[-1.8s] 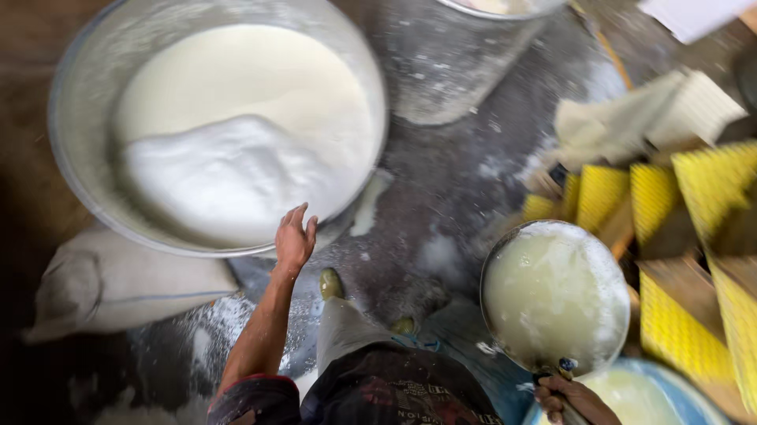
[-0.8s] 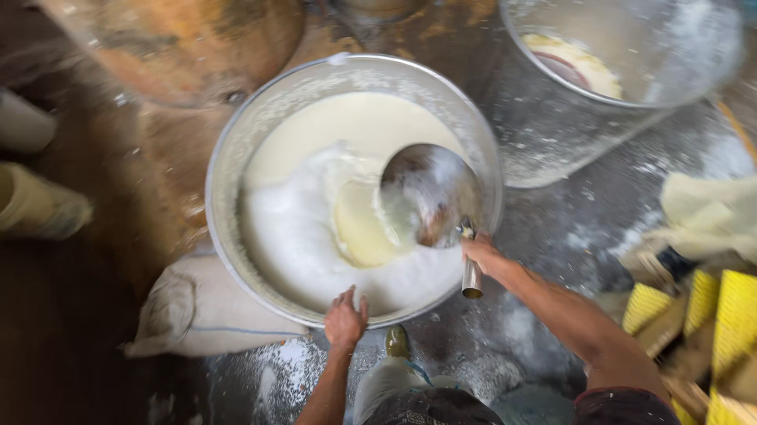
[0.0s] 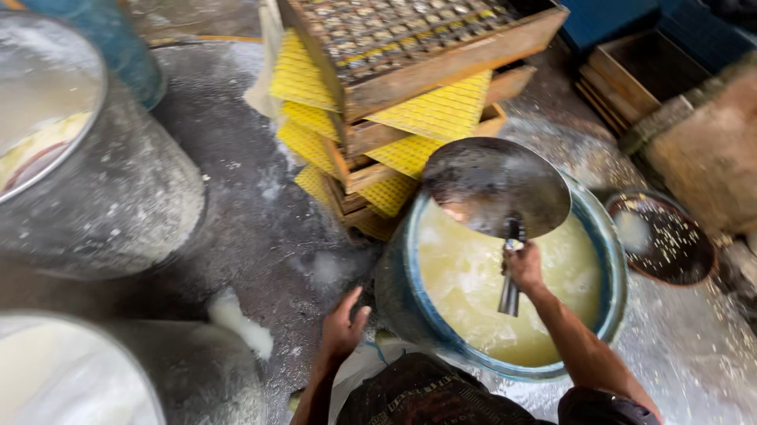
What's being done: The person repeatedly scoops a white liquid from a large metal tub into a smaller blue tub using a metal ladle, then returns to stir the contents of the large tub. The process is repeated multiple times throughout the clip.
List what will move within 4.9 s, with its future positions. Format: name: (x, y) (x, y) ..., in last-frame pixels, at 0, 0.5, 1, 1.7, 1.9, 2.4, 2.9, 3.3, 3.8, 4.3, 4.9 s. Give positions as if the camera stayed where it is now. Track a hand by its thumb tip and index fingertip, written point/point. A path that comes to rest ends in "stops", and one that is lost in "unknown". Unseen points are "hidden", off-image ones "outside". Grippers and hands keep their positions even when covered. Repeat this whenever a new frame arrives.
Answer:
large metal ladle: (498, 191) (498, 231) (500, 230) (317, 355) (265, 396) (173, 360) (464, 159) (540, 204) (489, 205) (391, 274) (221, 424)
left hand: (365, 308)/(358, 288) (404, 279)/(395, 260) (308, 338)/(290, 326) outside outside outside (408, 270)/(404, 251) (458, 275)/(453, 262) (404, 257)/(396, 241) outside outside
right hand: (504, 244)/(510, 242) (505, 276)/(498, 279) (525, 286)/(531, 292) (384, 379)/(394, 382) (329, 399)/(336, 397) (257, 356)/(258, 347) (466, 224)/(470, 226) (545, 248)/(556, 252) (514, 260)/(512, 263) (448, 304)/(456, 312) outside/(298, 424)

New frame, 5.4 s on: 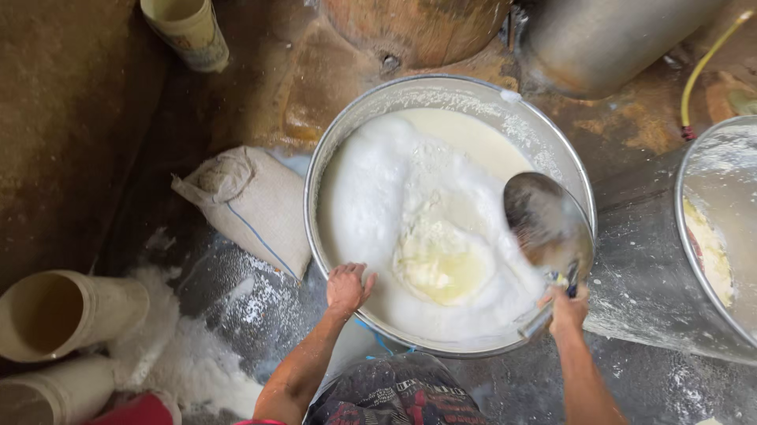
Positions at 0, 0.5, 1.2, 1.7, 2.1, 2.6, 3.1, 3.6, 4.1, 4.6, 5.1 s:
large metal ladle: (548, 233) (468, 179) (387, 184) (449, 216) (514, 252) (471, 204) (396, 164) (396, 203) (490, 237) (497, 239) (424, 165)
left hand: (372, 275)/(362, 265) (367, 284)/(358, 275) (366, 291)/(354, 283) (373, 288)/(366, 283) (371, 288)/(368, 285) (365, 286)/(362, 281) (364, 285)/(360, 278) (368, 285)/(363, 277) (373, 284)/(370, 276) (370, 282)/(367, 275) (368, 282)/(364, 275)
right hand: (551, 287)/(568, 281) (477, 203)/(480, 206) (406, 202)/(417, 176) (467, 240)/(480, 212) (529, 287)/(541, 274) (476, 247)/(480, 252) (415, 190)/(418, 184) (416, 226)/(423, 196) (509, 269)/(527, 246) (501, 282)/(504, 282) (437, 200)/(439, 201)

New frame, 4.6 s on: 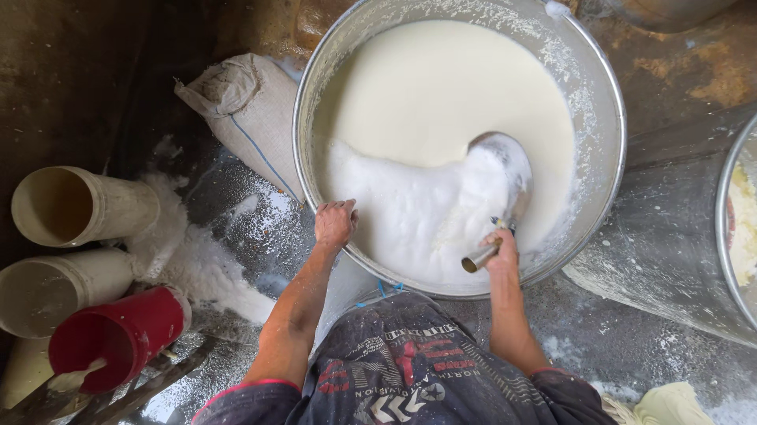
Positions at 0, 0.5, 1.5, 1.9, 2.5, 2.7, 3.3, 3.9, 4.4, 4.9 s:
large metal ladle: (502, 183) (436, 86) (456, 159) (521, 208) (460, 123) (433, 87) (397, 123) (507, 179) (511, 200) (475, 102)
left hand: (354, 212)/(352, 204) (352, 211)/(349, 203) (357, 211)/(356, 203) (362, 212)/(361, 204) (358, 206)/(357, 197) (358, 205)/(357, 197) (356, 206)/(355, 198) (365, 214)/(365, 207) (378, 215)/(375, 204) (377, 209)/(375, 199)
right hand: (494, 229)/(498, 230) (444, 131)/(446, 132) (472, 187)/(494, 163) (524, 245)/(535, 239) (462, 167)/(464, 170) (444, 129)/(447, 131) (416, 144)/(427, 113) (512, 205)/(540, 184) (515, 240)/(523, 237) (480, 141)/(482, 141)

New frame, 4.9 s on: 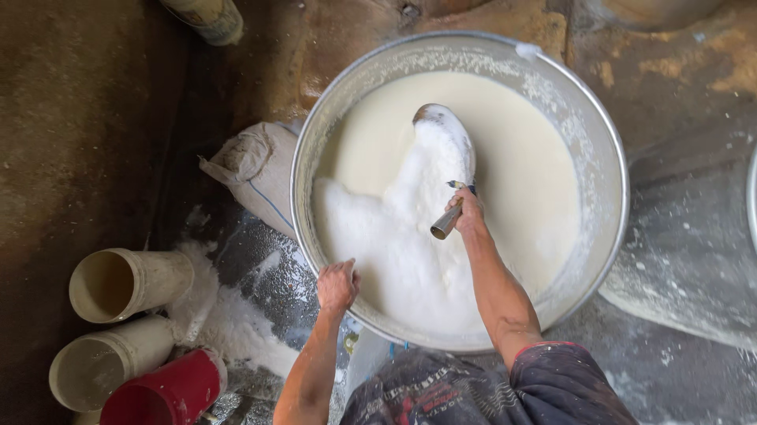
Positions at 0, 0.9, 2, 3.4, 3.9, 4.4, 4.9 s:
large metal ladle: (445, 149) (425, 179) (485, 198) (485, 200) (531, 248) (478, 177) (409, 120)
left hand: (354, 271)/(353, 261) (347, 272)/(346, 265) (357, 276)/(356, 264) (364, 271)/(362, 263) (370, 276)/(369, 264) (362, 272)/(361, 261) (361, 269)/(360, 259)
right hand: (456, 187)/(458, 185) (440, 201)/(452, 171) (488, 237)/(492, 241) (500, 220)/(518, 193) (543, 288)/(556, 277) (484, 217)/(486, 219) (432, 149)/(437, 139)

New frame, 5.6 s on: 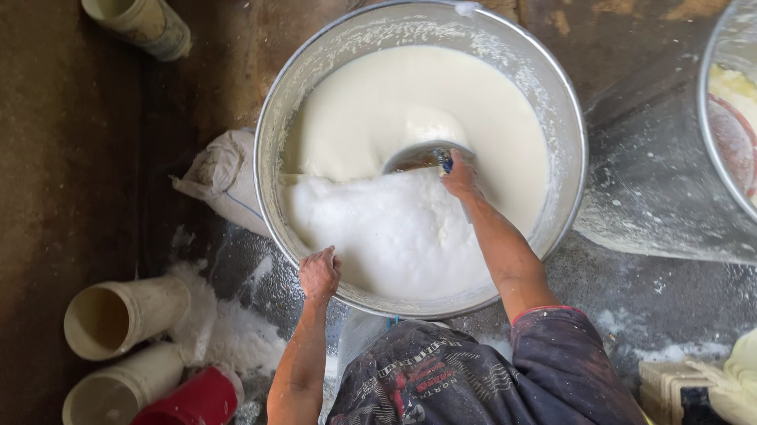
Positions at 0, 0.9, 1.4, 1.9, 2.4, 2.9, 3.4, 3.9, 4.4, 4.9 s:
large metal ladle: (428, 161) (436, 238) outside outside outside outside outside (450, 295) (523, 230) outside
left hand: (334, 257)/(332, 247) (345, 247)/(342, 233) (443, 286)/(448, 270) outside outside outside (376, 279)/(372, 253) (360, 298)/(359, 280) (357, 260)/(355, 244) outside
right hand: (442, 174)/(454, 144) (439, 263)/(465, 238) outside outside outside outside outside (442, 365)/(443, 376) (521, 307)/(534, 307) outside

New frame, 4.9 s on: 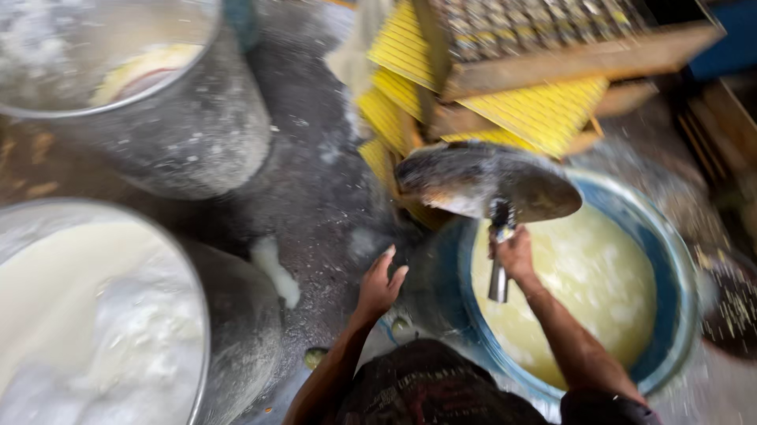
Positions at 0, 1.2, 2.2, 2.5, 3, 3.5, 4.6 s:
large metal ladle: (488, 184) (532, 222) (264, 378) (232, 351) (301, 227) (582, 215) (519, 270)
left hand: (403, 269)/(392, 248) (367, 272)/(338, 254) outside outside (244, 395)/(227, 389) (462, 275)/(442, 246) (304, 363)/(264, 357)
right hand: (492, 232)/(497, 233) (544, 282)/(545, 289) (322, 399)/(333, 399) (295, 366)/(295, 363) (348, 269)/(348, 258) (590, 264)/(602, 270) (554, 334)/(556, 341)

